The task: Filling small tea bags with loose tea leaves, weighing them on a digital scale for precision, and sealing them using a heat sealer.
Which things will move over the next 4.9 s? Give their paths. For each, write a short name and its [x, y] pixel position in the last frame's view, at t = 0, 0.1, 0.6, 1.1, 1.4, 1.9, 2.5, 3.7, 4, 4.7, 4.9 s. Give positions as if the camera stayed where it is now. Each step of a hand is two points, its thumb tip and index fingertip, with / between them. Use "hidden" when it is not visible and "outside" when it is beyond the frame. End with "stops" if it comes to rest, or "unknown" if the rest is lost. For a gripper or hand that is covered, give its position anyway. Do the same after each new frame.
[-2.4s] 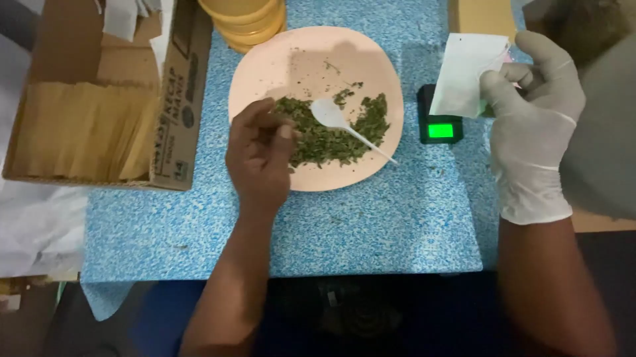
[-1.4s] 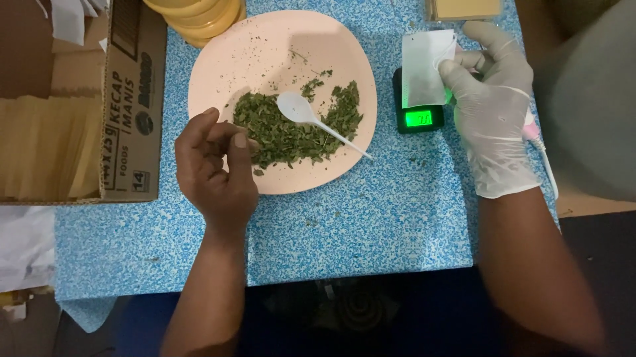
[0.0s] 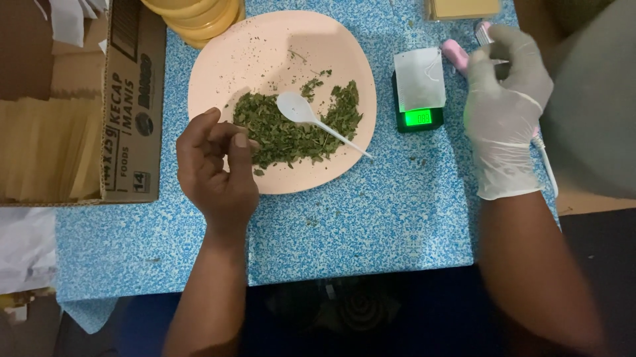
white tea bag: [419, 79] [419, 79] [419, 79] [419, 79] [419, 79] [419, 79] [420, 80] [286, 157] [266, 134] stops
left hand: [237, 138]/[216, 117] [235, 137]/[215, 116] [234, 135]/[213, 115] [233, 136]/[215, 115] [235, 136]/[216, 115] [234, 136]/[216, 115] [235, 137]/[216, 115] [299, 175]/[286, 148] [269, 145]/[255, 128] stops
right hand: [482, 50]/[482, 29] [496, 43]/[496, 27] [507, 45]/[509, 25] [505, 47]/[507, 27] [504, 44]/[506, 27] [457, 61]/[456, 46] [442, 74]/[447, 55] [317, 171]/[320, 145] [449, 101]/[429, 78] [456, 107]/[437, 83] [453, 109]/[435, 84]

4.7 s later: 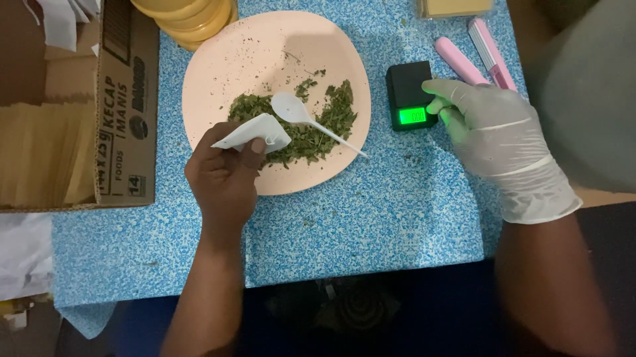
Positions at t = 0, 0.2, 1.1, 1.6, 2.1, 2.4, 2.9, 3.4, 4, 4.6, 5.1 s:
white tea bag: [258, 133] [259, 133] [303, 159] [391, 84] [411, 74] stops
left hand: [258, 144]/[246, 129] [259, 145]/[246, 127] [304, 167]/[297, 154] [293, 160]/[287, 143] [291, 157]/[275, 125] [280, 153]/[266, 124] [263, 146]/[246, 121] stops
right hand: [448, 105]/[429, 81] [445, 106]/[427, 82] [326, 175]/[322, 144] [410, 101]/[413, 52] [433, 78]/[441, 41] [461, 63]/[458, 42] [470, 55]/[467, 34] [469, 54]/[468, 33] [467, 54]/[468, 36] [467, 55]/[467, 39] [449, 50]/[466, 37]

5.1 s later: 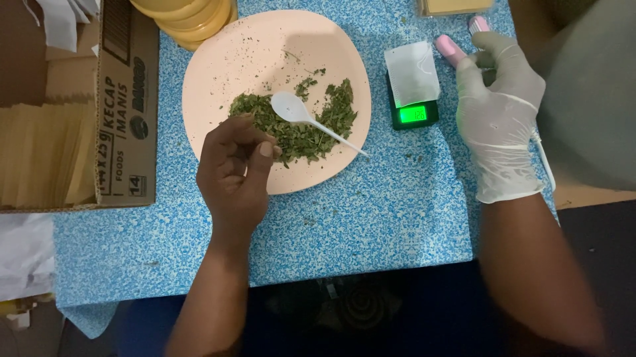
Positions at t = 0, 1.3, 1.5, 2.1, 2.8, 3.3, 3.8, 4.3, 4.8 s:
white tea bag: [412, 74] [411, 74] [412, 74] [326, 89] [209, 114] [212, 116] stops
white plastic spoon: [307, 119] [307, 119] [307, 119] [307, 119] [298, 118] [311, 98] [336, 77] [327, 65] [310, 95]
left hand: [265, 146]/[250, 121] [263, 145]/[248, 120] [262, 146]/[249, 120] [259, 140]/[243, 107] [195, 121]/[200, 121] [197, 123]/[205, 123] [196, 125]/[208, 136] [197, 125]/[205, 140] [201, 124]/[208, 134]
right hand: [450, 47]/[467, 34] [434, 76]/[443, 56] [440, 77]/[443, 55] [366, 101]/[372, 67] [312, 123]/[319, 114] [329, 107]/[331, 99] [351, 78]/[356, 69] [343, 66]/[349, 62] [322, 88]/[326, 91]

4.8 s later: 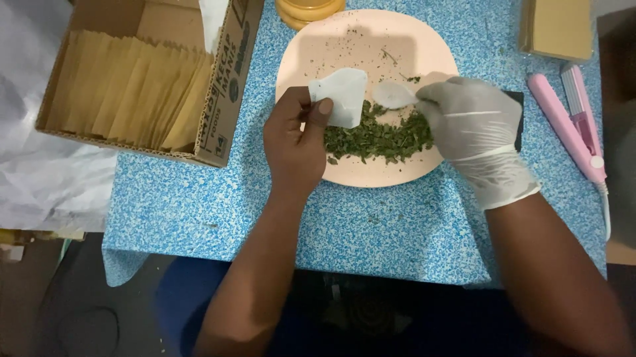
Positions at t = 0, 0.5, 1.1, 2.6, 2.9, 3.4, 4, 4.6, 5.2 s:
white tea bag: [341, 97] [340, 98] [342, 97] [341, 98] [341, 98] [341, 97] [366, 117] [371, 119] [349, 102]
white plastic spoon: [407, 98] [404, 117] [405, 114] [402, 100] [399, 109] [402, 107] [430, 86] [420, 92] [405, 103]
left hand: [325, 102]/[323, 112] [324, 103]/[324, 115] [327, 103]/[321, 117] [321, 100]/[328, 104] [318, 103]/[325, 105] [320, 102]/[325, 103] [348, 116]/[350, 119] [351, 120]/[356, 114] [334, 102]/[340, 101]
right hand: [422, 95]/[420, 98] [421, 115]/[418, 117] [419, 113]/[418, 110] [413, 107]/[414, 101] [412, 114]/[410, 107] [417, 106]/[415, 101] [447, 92]/[446, 81] [442, 98]/[441, 84] [420, 114]/[420, 102]

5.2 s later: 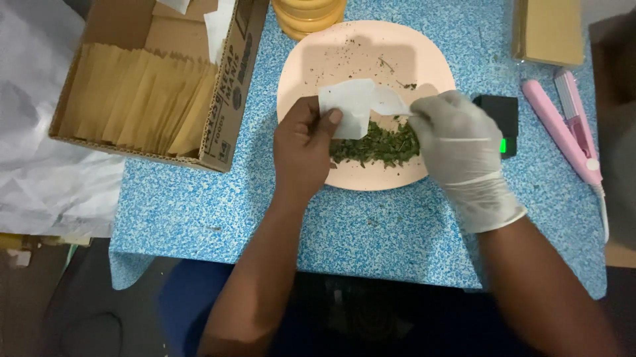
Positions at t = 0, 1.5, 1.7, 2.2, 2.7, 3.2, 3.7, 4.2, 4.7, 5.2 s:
white tea bag: [347, 108] [343, 111] [342, 110] [343, 111] [343, 111] [340, 111] [340, 112] [352, 116] [404, 150] [416, 159]
white plastic spoon: [401, 108] [413, 125] stops
left hand: [332, 108]/[339, 107] [334, 115]/[326, 111] [332, 115]/[323, 108] [335, 116]/[326, 109] [333, 114]/[326, 109] [332, 115]/[323, 109] [333, 115]/[324, 109] [344, 120]/[334, 117] [393, 154]/[390, 141] [403, 163]/[398, 149]
right hand: [416, 119]/[416, 108] [539, 135]/[517, 106] [541, 145]/[515, 107] [541, 141]/[517, 109] [587, 126]/[590, 93] [551, 139]/[534, 117] [547, 148]/[528, 118] [569, 130]/[568, 98] [440, 173]/[445, 139] [433, 171]/[450, 130]

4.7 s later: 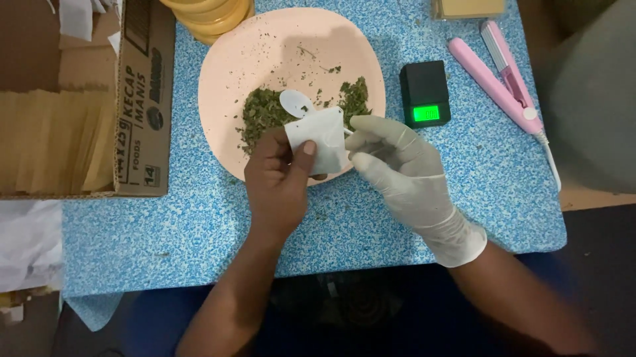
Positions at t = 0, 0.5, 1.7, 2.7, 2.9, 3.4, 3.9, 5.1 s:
white tea bag: [318, 141] [330, 148] [429, 73] stops
left hand: [308, 147]/[306, 134] [322, 154]/[318, 140] [307, 145]/[298, 125] [289, 141]/[288, 130] stops
right hand: [356, 158]/[355, 122] [352, 157]/[361, 111] [458, 64]/[472, 33] [518, 48]/[526, 24] [515, 48]/[524, 26] [512, 52]/[523, 27] [515, 50]/[523, 26] [510, 52]/[515, 28]

